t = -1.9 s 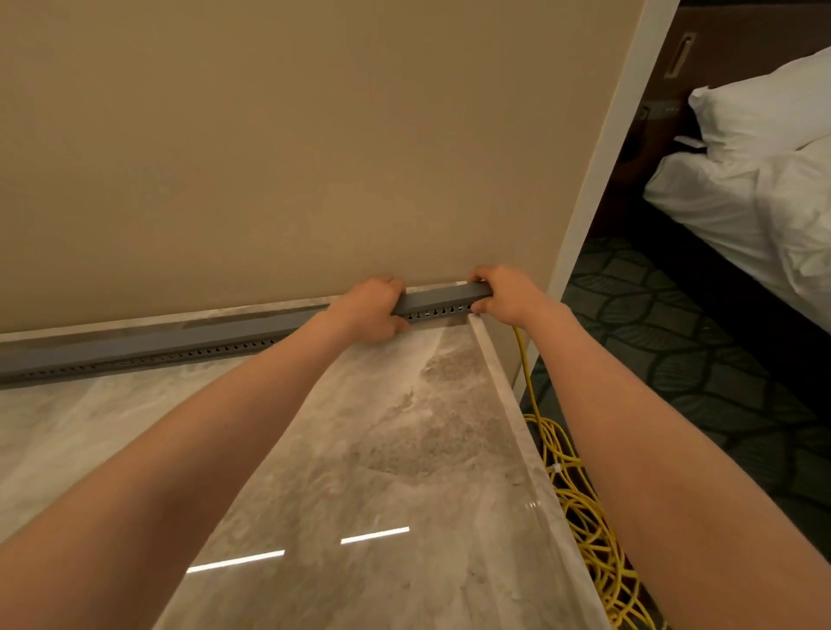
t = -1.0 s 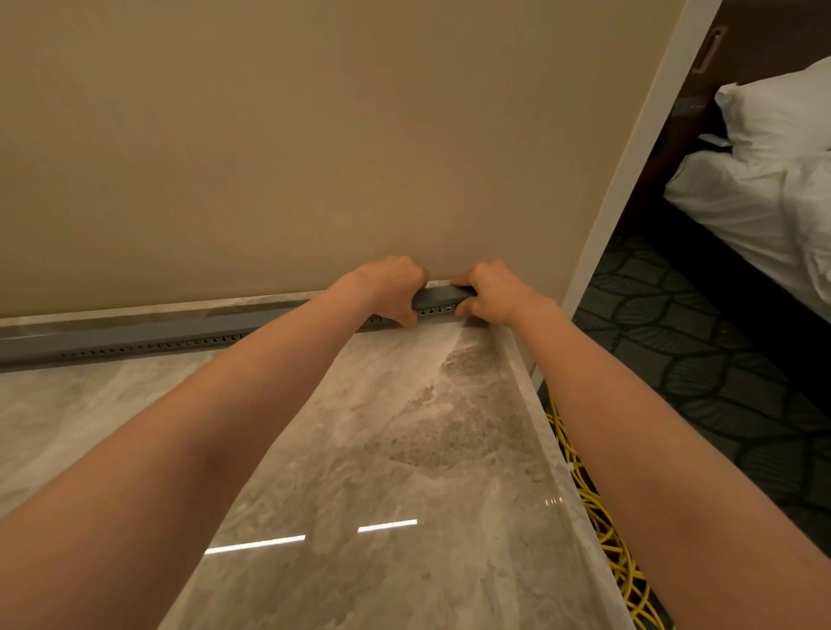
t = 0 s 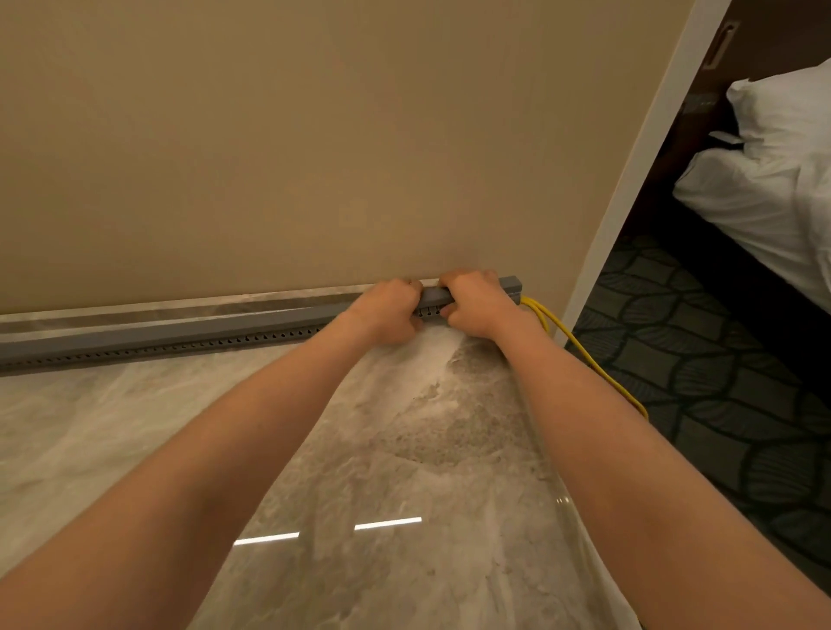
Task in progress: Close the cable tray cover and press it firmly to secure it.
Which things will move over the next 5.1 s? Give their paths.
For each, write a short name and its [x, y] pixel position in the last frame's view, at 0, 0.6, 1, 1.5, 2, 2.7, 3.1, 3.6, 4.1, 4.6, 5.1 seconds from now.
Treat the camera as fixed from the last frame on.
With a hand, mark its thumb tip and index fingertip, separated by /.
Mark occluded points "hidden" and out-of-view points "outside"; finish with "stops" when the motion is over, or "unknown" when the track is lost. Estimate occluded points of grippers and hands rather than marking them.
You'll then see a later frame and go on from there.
gray slotted cable tray with cover: [195, 333] [189, 335] [188, 336] [148, 338] [125, 339] [150, 337] [158, 336] [156, 338] [173, 337] [166, 338] [215, 334]
left hand: [416, 316]/[411, 299] [418, 312]/[414, 291] [427, 308]/[413, 290] [374, 318]/[379, 293] [335, 317]/[337, 300] [381, 314]/[378, 286] [380, 319]/[387, 303] [390, 321]/[375, 304] [391, 317]/[382, 305] [390, 320]/[382, 307] [474, 302]/[490, 268]
right hand: [446, 307]/[444, 295] [433, 303]/[432, 289] [428, 309]/[439, 283] [413, 318]/[413, 287] [398, 306]/[397, 303] [395, 310]/[390, 292] [395, 311]/[397, 300] [399, 318]/[403, 304] [397, 318]/[404, 312] [396, 320]/[397, 309] [485, 318]/[477, 287]

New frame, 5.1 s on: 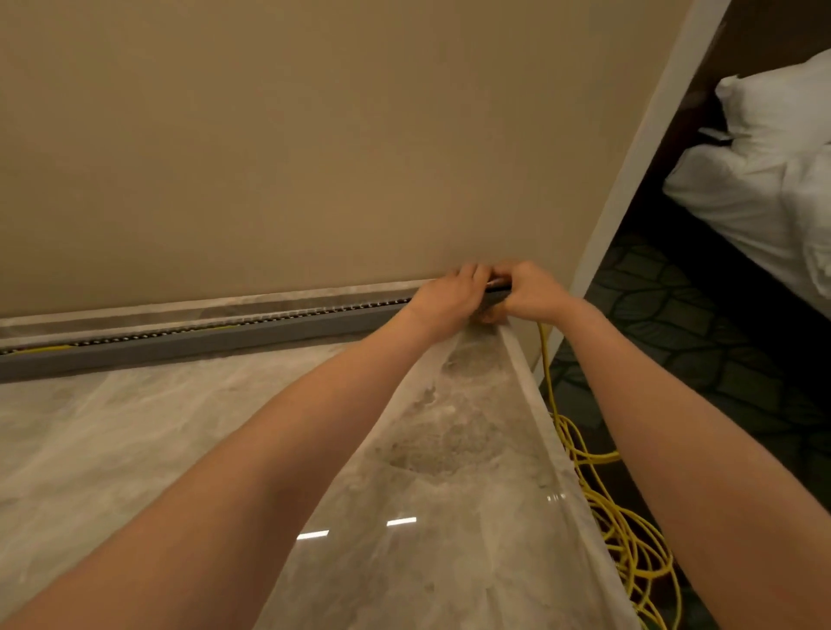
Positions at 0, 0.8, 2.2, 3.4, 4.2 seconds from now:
gray slotted cable tray with cover: [201, 339] [234, 331] [233, 333] [220, 330] [52, 354]
left hand: [471, 303]/[487, 268] [476, 298]/[479, 277] [459, 307]/[454, 281] [53, 350]/[64, 331] outside
right hand: [482, 319]/[474, 288] [504, 305]/[504, 287] [491, 310]/[497, 276] [95, 356]/[112, 329] outside

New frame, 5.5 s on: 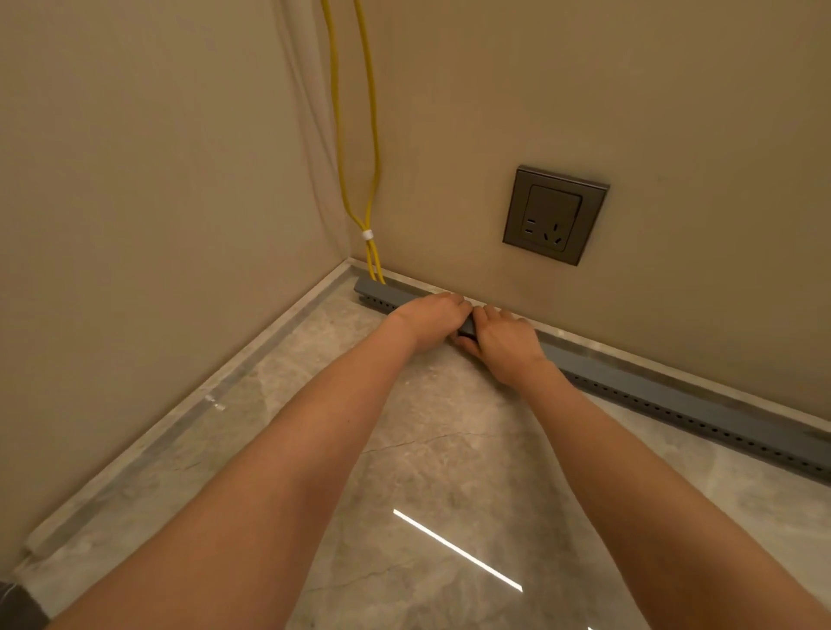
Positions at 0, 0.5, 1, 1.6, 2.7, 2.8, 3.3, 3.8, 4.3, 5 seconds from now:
gray slotted cable tray with cover: [610, 379] [581, 366] [534, 349] [531, 349] stops
yellow cable bundle: [366, 227] [366, 227] [345, 211] [324, 195] [320, 202] [319, 204] [316, 214] [321, 224] stops
left hand: [453, 314]/[461, 302] [376, 275]/[390, 273] [366, 264]/[381, 264] [354, 286]/[361, 265] [351, 287]/[353, 275] [351, 289]/[352, 274] [340, 289]/[364, 269] [363, 300]/[365, 284] [362, 303]/[374, 286] [363, 298]/[376, 285]
right hand: [455, 332]/[476, 312] [445, 319]/[468, 313] [386, 291]/[405, 287] [382, 292]/[400, 290] [379, 292]/[397, 286] [379, 291]/[397, 285] [377, 294]/[393, 292] [374, 301]/[394, 295] [375, 300]/[388, 290] [372, 293]/[384, 281]

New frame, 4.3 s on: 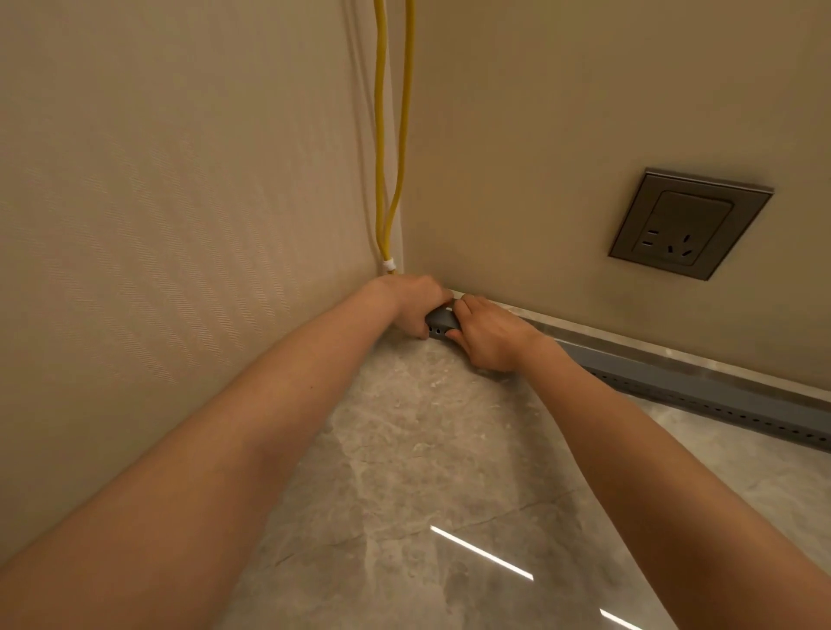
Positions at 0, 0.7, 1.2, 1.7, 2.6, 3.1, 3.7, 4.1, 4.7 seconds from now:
gray slotted cable tray with cover: [636, 378] [635, 374] [633, 373] [651, 378] [649, 380] [649, 382] [649, 387] [666, 389] [657, 388]
left hand: [430, 331]/[438, 309] [431, 325]/[440, 308] [423, 325]/[427, 304] [425, 318]/[444, 281] [431, 326]/[442, 315] [440, 338]/[446, 312] [437, 350]/[435, 322] [433, 332]/[433, 321] [432, 328]/[436, 318]
right hand: [448, 327]/[456, 313] [445, 321]/[453, 303] [443, 324]/[448, 310] [438, 332]/[452, 297] [466, 336]/[462, 324] [463, 341]/[462, 325] [444, 342]/[465, 329] [445, 341]/[464, 330] [445, 334]/[452, 326]

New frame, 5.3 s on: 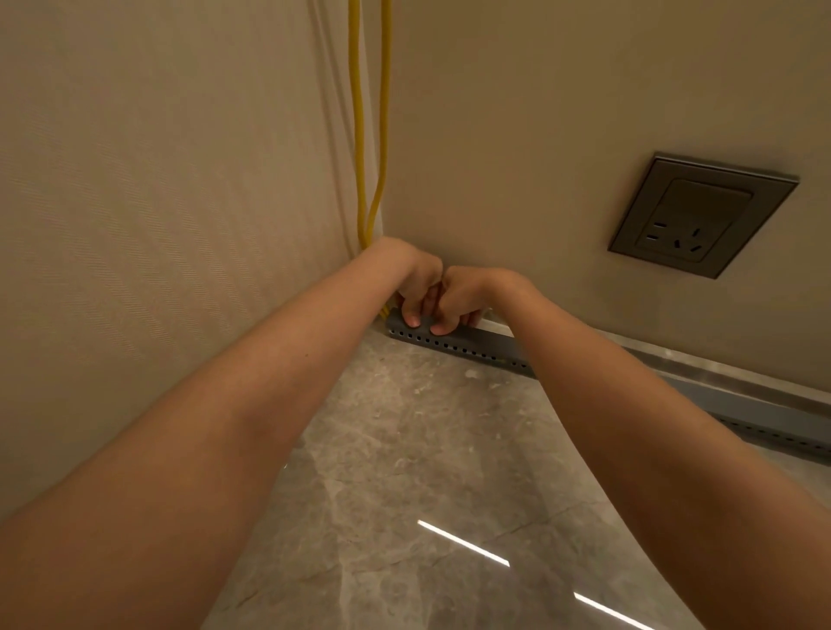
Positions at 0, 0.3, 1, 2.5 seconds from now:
gray slotted cable tray with cover: [675, 395] [686, 402] [698, 397] outside
left hand: [413, 323]/[421, 315] [414, 326]/[427, 310] [441, 333]/[456, 307] [682, 381]/[706, 362]
right hand: [434, 331]/[434, 319] [431, 335]/[439, 323] [488, 354]/[474, 323] [802, 421]/[778, 376]

